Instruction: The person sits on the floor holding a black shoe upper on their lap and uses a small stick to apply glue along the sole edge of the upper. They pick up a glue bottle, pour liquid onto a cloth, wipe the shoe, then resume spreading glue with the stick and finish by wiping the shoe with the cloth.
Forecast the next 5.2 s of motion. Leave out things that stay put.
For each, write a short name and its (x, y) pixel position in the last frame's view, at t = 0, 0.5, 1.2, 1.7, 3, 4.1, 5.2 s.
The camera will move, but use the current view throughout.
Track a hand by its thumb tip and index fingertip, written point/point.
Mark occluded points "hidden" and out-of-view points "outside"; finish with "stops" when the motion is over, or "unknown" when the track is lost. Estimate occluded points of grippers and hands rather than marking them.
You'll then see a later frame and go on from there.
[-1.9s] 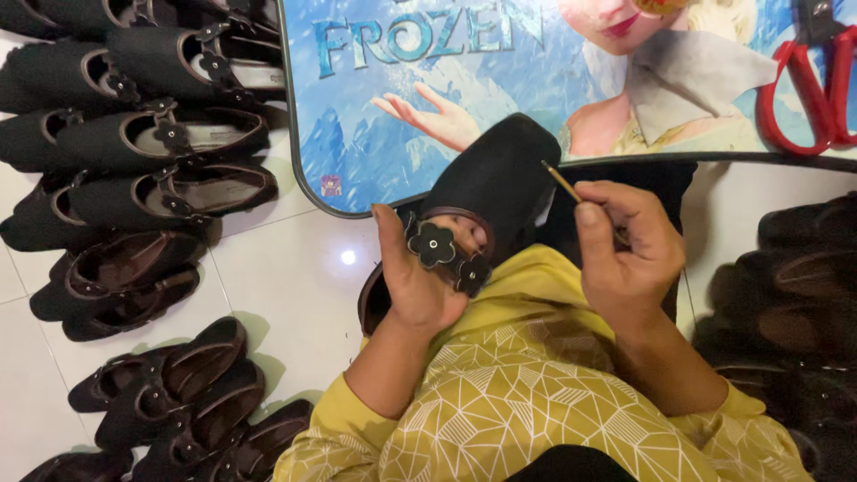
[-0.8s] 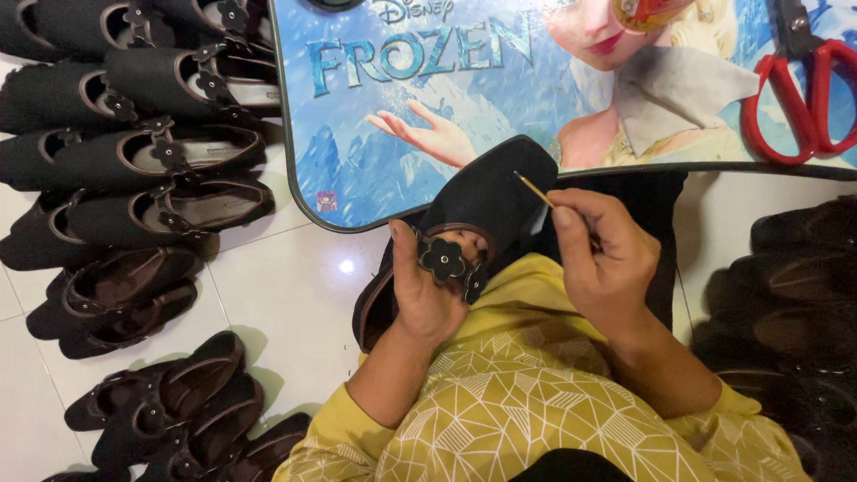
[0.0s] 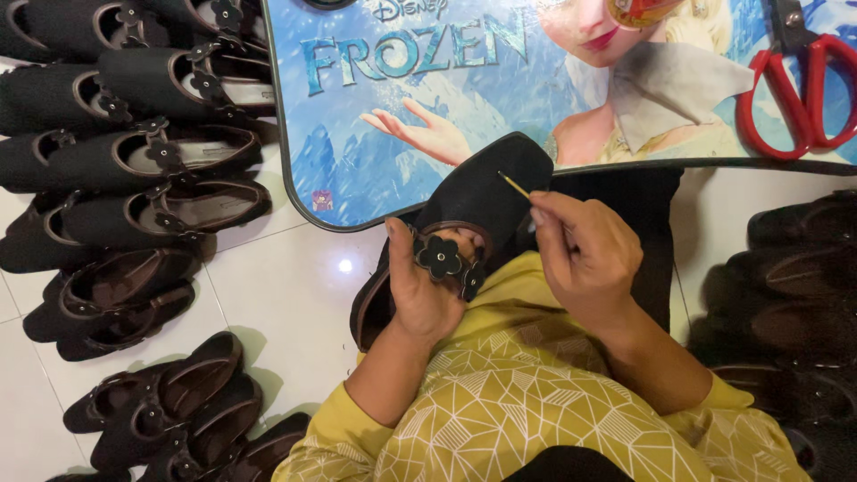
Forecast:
black flower-strap shoe: (458, 232) (457, 231) (458, 231) (459, 228) (461, 234) (440, 237) (503, 246)
thin wooden glue stick: (521, 191) (522, 190) (523, 191) (542, 196) (546, 205) (533, 209) (698, 113)
left hand: (383, 221)/(446, 267) (383, 223)/(452, 259) (384, 222)/(449, 261) (370, 213)/(467, 162) (376, 233)/(458, 207) (484, 275)/(476, 226) (567, 314)/(541, 297)
right hand: (541, 207)/(543, 198) (541, 205)/(542, 194) (546, 207)/(545, 195) (560, 214)/(562, 200) (558, 216)/(567, 201) (558, 218)/(560, 207) (686, 135)/(666, 136)

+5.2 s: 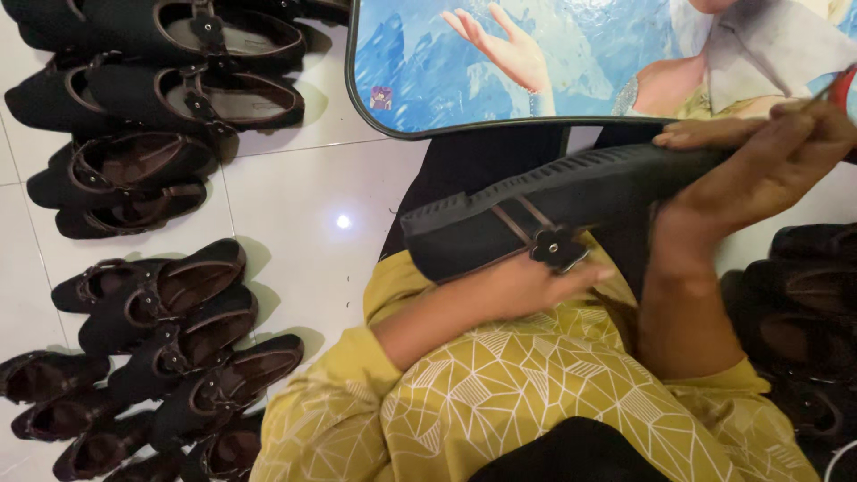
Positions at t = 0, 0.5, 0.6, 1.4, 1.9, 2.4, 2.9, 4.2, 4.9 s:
black flower-strap shoe: (549, 208) (563, 159) (553, 156) (518, 141) (518, 143) (464, 149) (470, 134) (482, 163) (514, 102)
thin wooden glue stick: (820, 96) (735, 95) (718, 95) (591, 94) (579, 98) (588, 140) (520, 203) (579, 85) (560, 231)
left hand: (601, 290)/(570, 272) (518, 261)/(446, 130) (486, 226)/(448, 123) (479, 203)/(472, 162) (475, 206)/(476, 174) (442, 192)/(475, 194) (443, 175)/(480, 190) (440, 195)/(472, 184) (481, 170)/(517, 169)
right hand: (799, 118)/(769, 118) outside outside (597, 109)/(605, 95) (605, 113)/(602, 100) (580, 151)/(594, 127) (532, 210)/(536, 197) (582, 103)/(591, 83) (575, 248)/(583, 233)

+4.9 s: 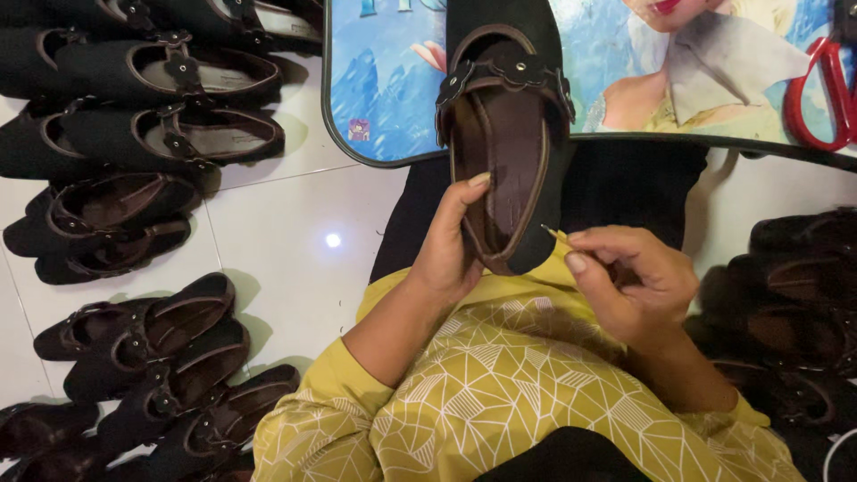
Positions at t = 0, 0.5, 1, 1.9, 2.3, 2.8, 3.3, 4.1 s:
black flower-strap shoe: (505, 114) (507, 119) (510, 117) (578, 106) (590, 112) (602, 125) (588, 118) (615, 110)
thin wooden glue stick: (562, 237) (547, 273) (549, 270) (677, 214) (641, 251) (606, 287) (644, 204) (674, 94)
left hand: (478, 182)/(514, 179) (473, 177)/(510, 167) (472, 167)/(510, 156) (534, 146)/(597, 119) (591, 183)/(558, 108) (579, 198)/(551, 136) (572, 211)/(547, 144) (585, 223)/(554, 152)
right hand: (579, 252)/(586, 237) (561, 281)/(567, 269) (576, 276)/(566, 264) (689, 232)/(696, 220) (650, 259)/(671, 257) (617, 290)/(627, 283) (663, 218)/(679, 204) (725, 104)/(706, 99)

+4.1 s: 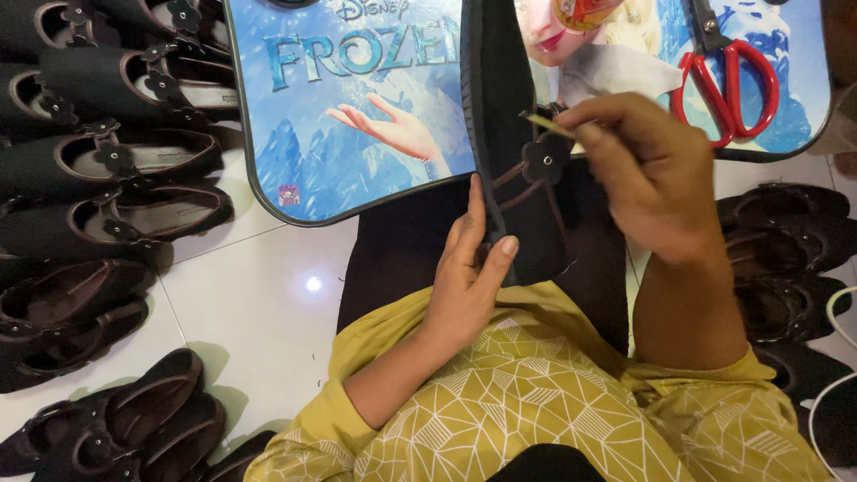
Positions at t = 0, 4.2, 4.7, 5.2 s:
black flower-strap shoe: (516, 141) outside outside outside
left hand: (510, 243)/(473, 183) (358, 353)/(373, 335) (300, 343)/(316, 326) (209, 447)/(210, 429)

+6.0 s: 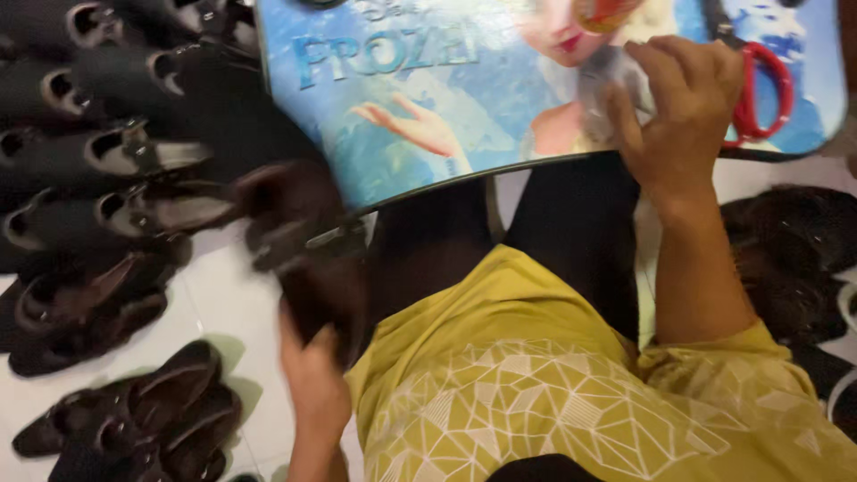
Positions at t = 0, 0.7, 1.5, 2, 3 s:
black flower-strap shoe: (288, 214) (444, 144) (451, 146) (462, 138) (467, 141)
light grey cloth: (619, 91) (368, 246) (361, 235) (376, 188) (408, 185)
left hand: (327, 335)/(304, 288) (307, 250)/(368, 208) (295, 246)/(362, 218) (304, 240)/(367, 220) (309, 238)/(373, 218)
right hand: (620, 98)/(636, 69) (373, 237)/(349, 224) (379, 227)/(349, 212) (398, 273)/(383, 260) (425, 275)/(414, 259)

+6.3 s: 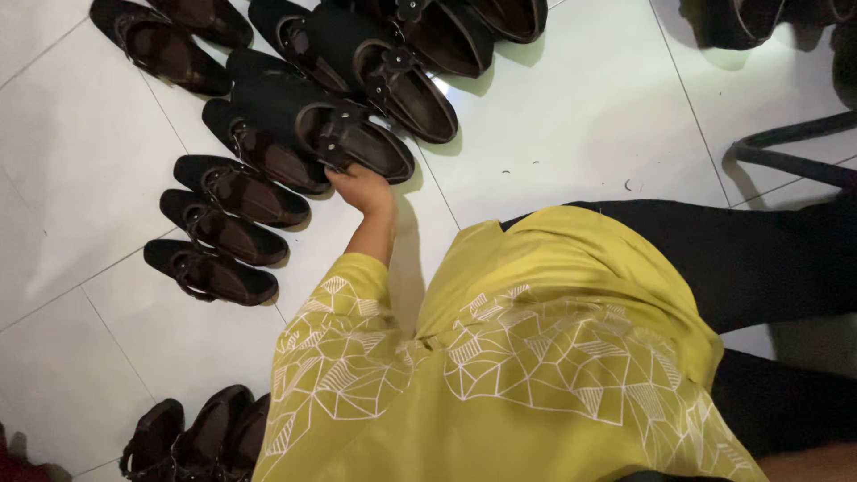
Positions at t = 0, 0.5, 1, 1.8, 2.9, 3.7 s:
black flower-strap shoe: hidden hidden hidden outside (828, 95) (810, 114)
left hand: (339, 150)/(312, 141) (361, 148)/(321, 149) (566, 121)/(544, 144) outside (720, 127)/(774, 72) (699, 151)/(705, 122)

